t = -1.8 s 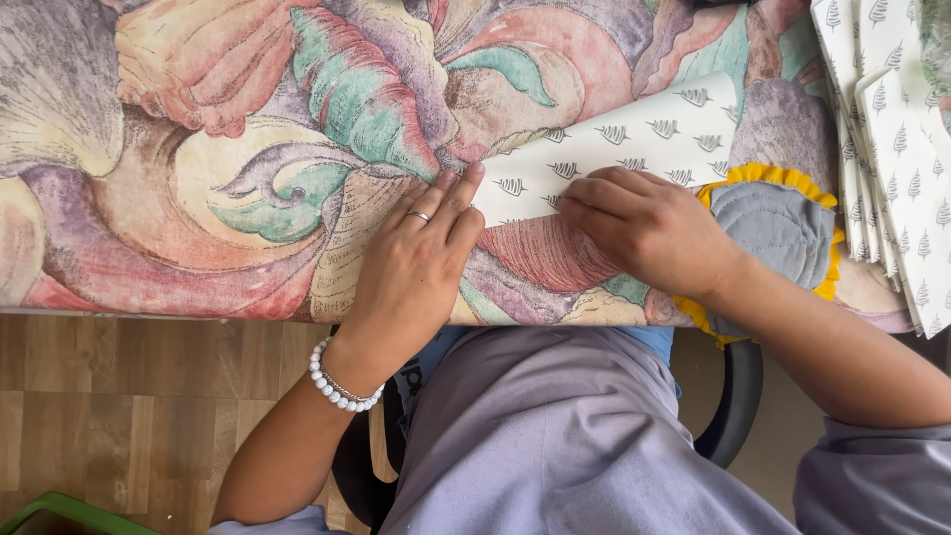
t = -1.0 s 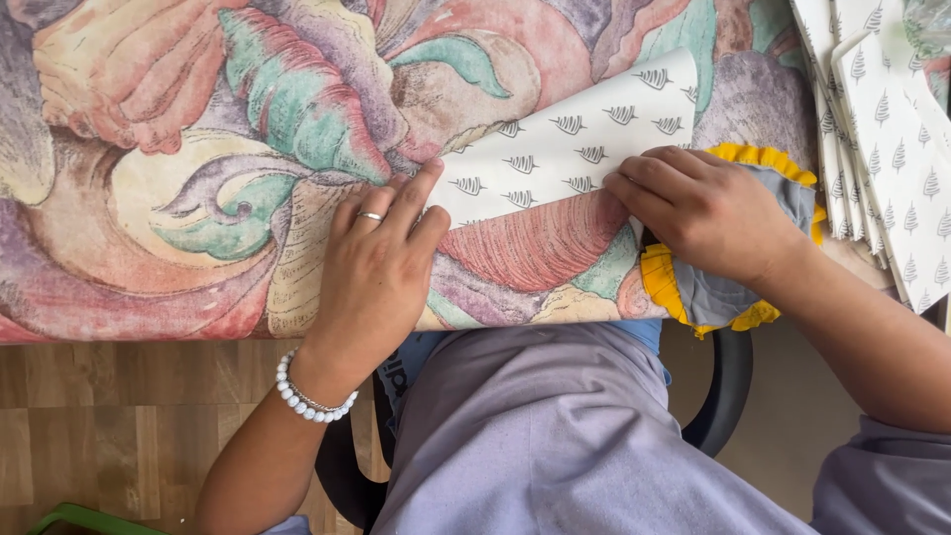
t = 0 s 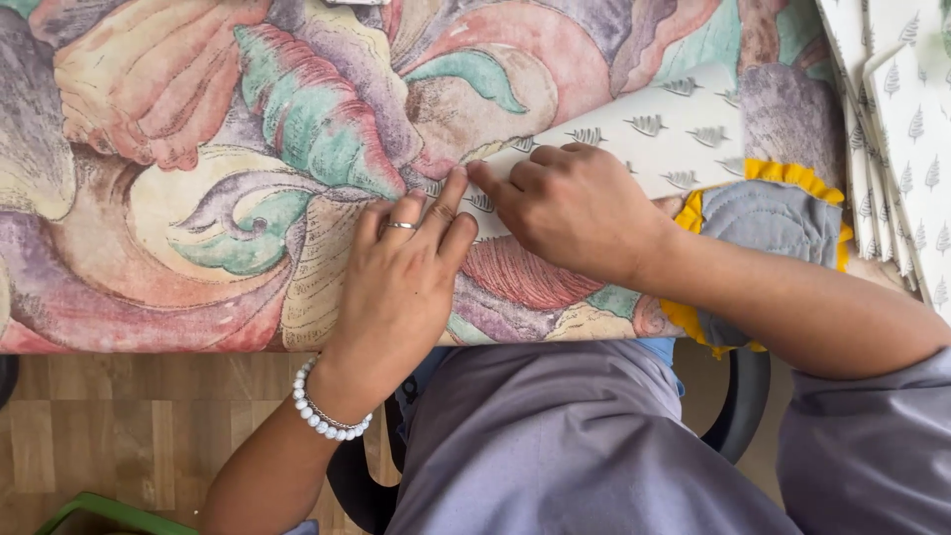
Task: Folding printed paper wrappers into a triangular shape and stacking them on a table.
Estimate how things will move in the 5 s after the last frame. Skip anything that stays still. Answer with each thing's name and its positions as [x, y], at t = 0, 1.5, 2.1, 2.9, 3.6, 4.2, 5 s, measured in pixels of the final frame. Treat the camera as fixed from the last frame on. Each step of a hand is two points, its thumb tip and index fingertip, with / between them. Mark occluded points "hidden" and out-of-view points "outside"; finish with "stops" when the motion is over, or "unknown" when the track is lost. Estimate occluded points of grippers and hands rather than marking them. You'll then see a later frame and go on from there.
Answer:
white leaf-print paper wrapper: [624, 141] [598, 165] [598, 152] [588, 154] [588, 163] [539, 200] [644, 300]
left hand: [435, 247]/[460, 232] [470, 237]/[516, 211] [469, 230]/[529, 210] [440, 255]/[466, 207] [456, 245]/[461, 180] [451, 220]/[457, 179] [513, 315]/[538, 319]
right hand: [503, 196]/[476, 165] [652, 205]/[646, 204] [669, 74]/[672, 69] [642, 221]/[623, 218] [721, 81]/[683, 73] [517, 174]/[527, 144] [610, 366]/[733, 248]

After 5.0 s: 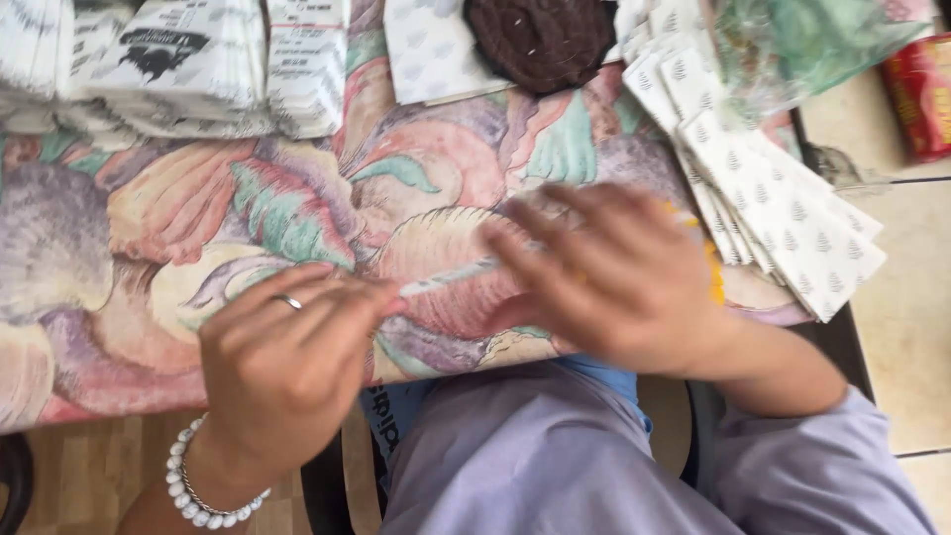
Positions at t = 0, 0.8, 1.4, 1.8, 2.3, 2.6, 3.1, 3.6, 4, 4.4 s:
white leaf-print paper wrapper: [461, 273] [707, 249] [796, 191] [765, 182] hidden hidden hidden hidden hidden hidden
stack of folded leaf-print wrappers: [750, 186] [750, 186] [750, 186] [722, 149] [721, 135] [728, 133] outside outside outside outside
left hand: [372, 289]/[395, 294] [573, 230]/[553, 234] [578, 85]/[542, 96] [706, 191]/[683, 186] [700, 147]/[676, 139] [700, 146]/[679, 139] outside [697, 40]/outside [745, 60]/outside [670, 53]/outside
right hand: [465, 332]/[489, 228] [921, 294]/outside [832, 158]/[876, 205] [737, 170]/[774, 126] [690, 105]/[727, 112] [712, 110]/[735, 112] outside [662, 89]/[695, 14] [677, 81]/[711, 17] [641, 82]/[706, 24]

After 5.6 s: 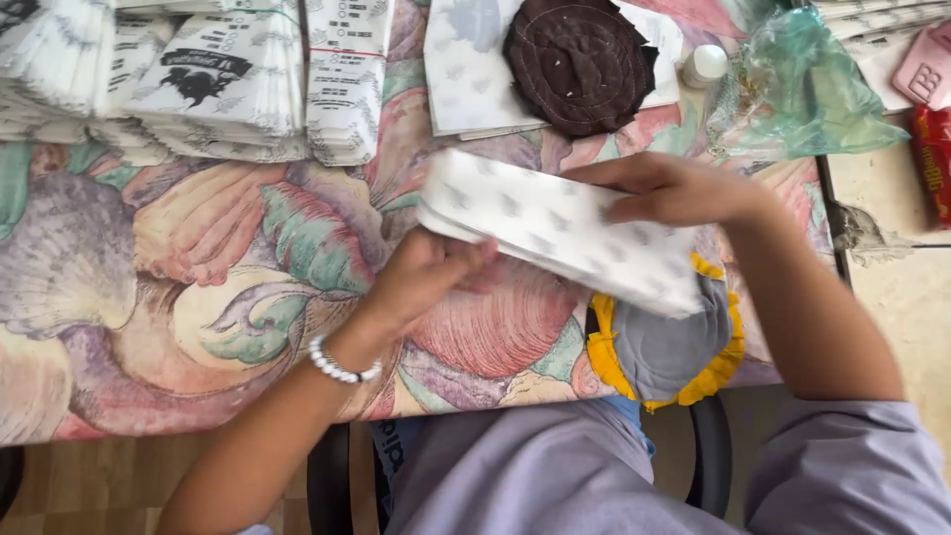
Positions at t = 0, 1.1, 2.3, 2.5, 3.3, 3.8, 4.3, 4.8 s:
stack of folded leaf-print wrappers: [557, 230] [761, 198] [713, 207] [708, 207] [790, 225] [804, 250] stops
white leaf-print paper wrapper: hidden [604, 248] [546, 272] [550, 270] [556, 234] [537, 223] [527, 219] [547, 219]
left hand: [493, 245]/[492, 236] [468, 311]/[476, 190] [460, 308]/[468, 274] [460, 309]/[472, 274] [467, 276]/[469, 259] [440, 227]/[449, 225] [443, 191]/[444, 183] [429, 214]/[425, 197]
right hand: [608, 223]/[562, 183] [627, 212]/[624, 202] [736, 283]/[773, 134] [737, 280]/[758, 142] [755, 273]/[873, 193] [602, 234]/[601, 207] [607, 204]/[625, 148] [648, 186]/[661, 181]

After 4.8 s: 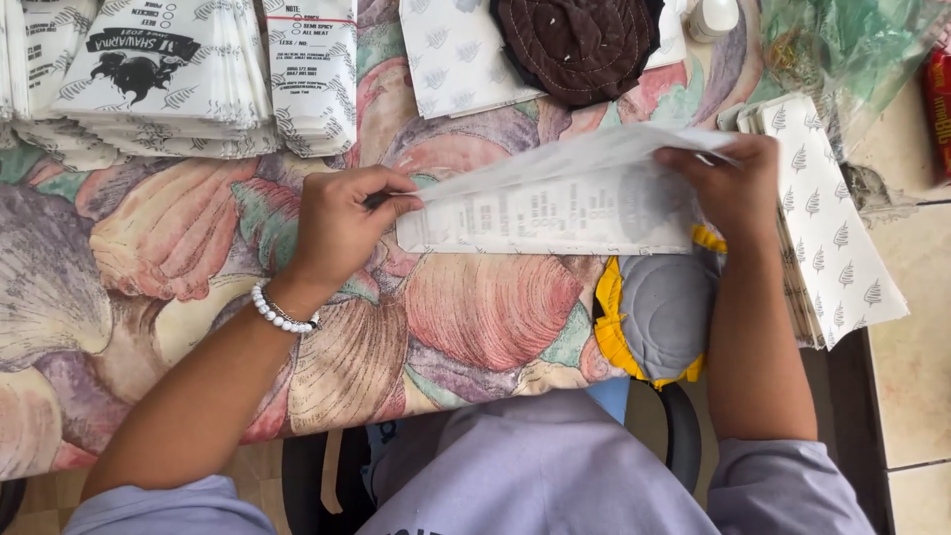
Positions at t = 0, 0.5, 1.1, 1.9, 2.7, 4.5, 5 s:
white leaf-print paper wrapper: [550, 201] [528, 255] [533, 241] [539, 243] [521, 245] hidden hidden
white leaf-print paper wrapper: hidden hidden hidden hidden [801, 154] [720, 219] [564, 236]
left hand: [423, 205]/[417, 187] [442, 257]/[439, 206] [458, 300]/[448, 216] [446, 252]/[466, 227] [445, 247]/[457, 180] [404, 205]/[428, 204] [431, 242]/[429, 156]
right hand: [656, 155]/[670, 150] [838, 169]/[845, 165] [886, 256]/[835, 225] [777, 226]/[842, 191] [817, 190]/[808, 183] [885, 188]/[864, 182] [661, 232]/[640, 210]

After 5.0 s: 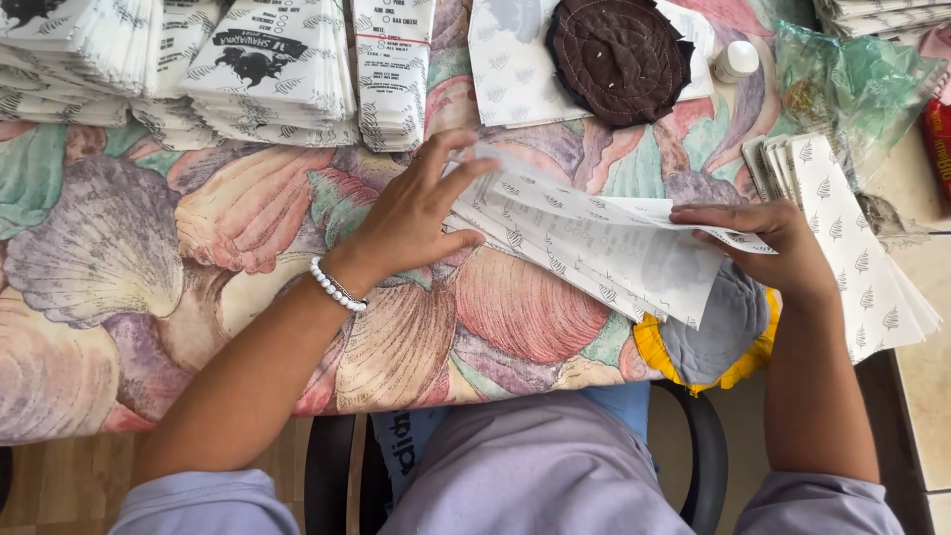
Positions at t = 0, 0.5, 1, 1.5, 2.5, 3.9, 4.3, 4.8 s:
white leaf-print paper wrapper: [609, 238] [689, 273] [643, 240] [577, 227] hidden hidden hidden hidden
white leaf-print paper wrapper: hidden hidden hidden hidden [552, 215] [738, 261] [650, 237] [740, 253]
left hand: [481, 242]/[495, 157] [480, 236]/[500, 214] [484, 238]/[498, 150] [487, 231]/[502, 208] [496, 247]/[512, 192] [501, 243]/[503, 200] [492, 236]/[518, 205] [496, 258]/[489, 216]
right hand: [697, 240]/[679, 218] [854, 324]/[782, 260] [724, 244]/[713, 214] [800, 251]/[830, 226] [589, 244]/[581, 204] [897, 259]/[875, 218] [737, 254]/[726, 197] [863, 262]/[829, 228]

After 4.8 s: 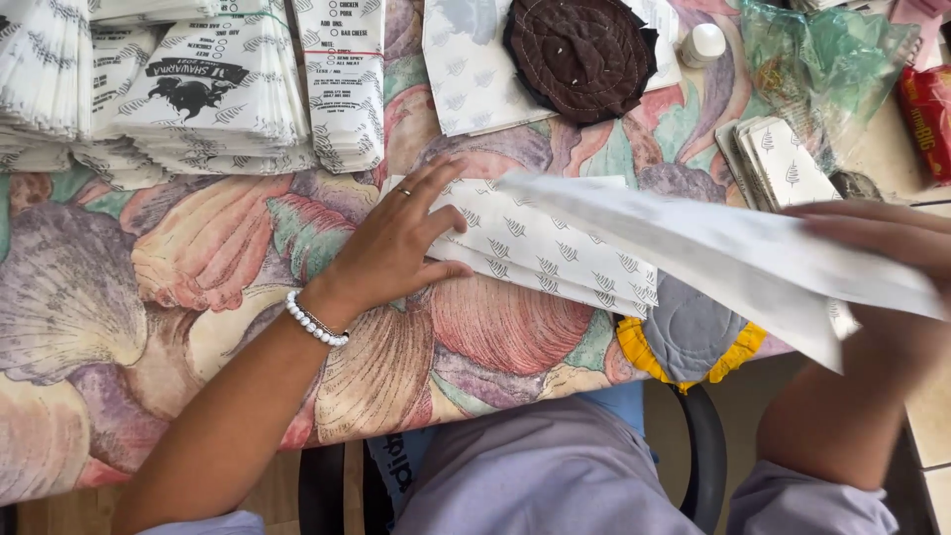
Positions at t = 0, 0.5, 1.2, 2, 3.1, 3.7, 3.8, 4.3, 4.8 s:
white leaf-print paper wrapper: [713, 253] [559, 254] [543, 232] hidden hidden hidden hidden hidden hidden
white leaf-print paper wrapper: hidden hidden [777, 164] [540, 198] [618, 241] [767, 262] [778, 257] [560, 207] [550, 228]
left hand: [469, 273]/[457, 231] [479, 280]/[496, 226] [460, 236]/[465, 173] [442, 203]/[435, 192] [430, 207]/[445, 157] [435, 222]/[477, 208] [445, 229]/[465, 222] [467, 255]/[473, 159] [472, 251]/[482, 216]
right hand: [835, 262]/[800, 225] [727, 279]/[743, 209] [797, 237]/[811, 208] [617, 209]/[712, 57] [740, 205]/[747, 191] [799, 256]/[783, 207] [801, 251]/[785, 209] [667, 264]/[631, 259] [688, 238]/[691, 186]

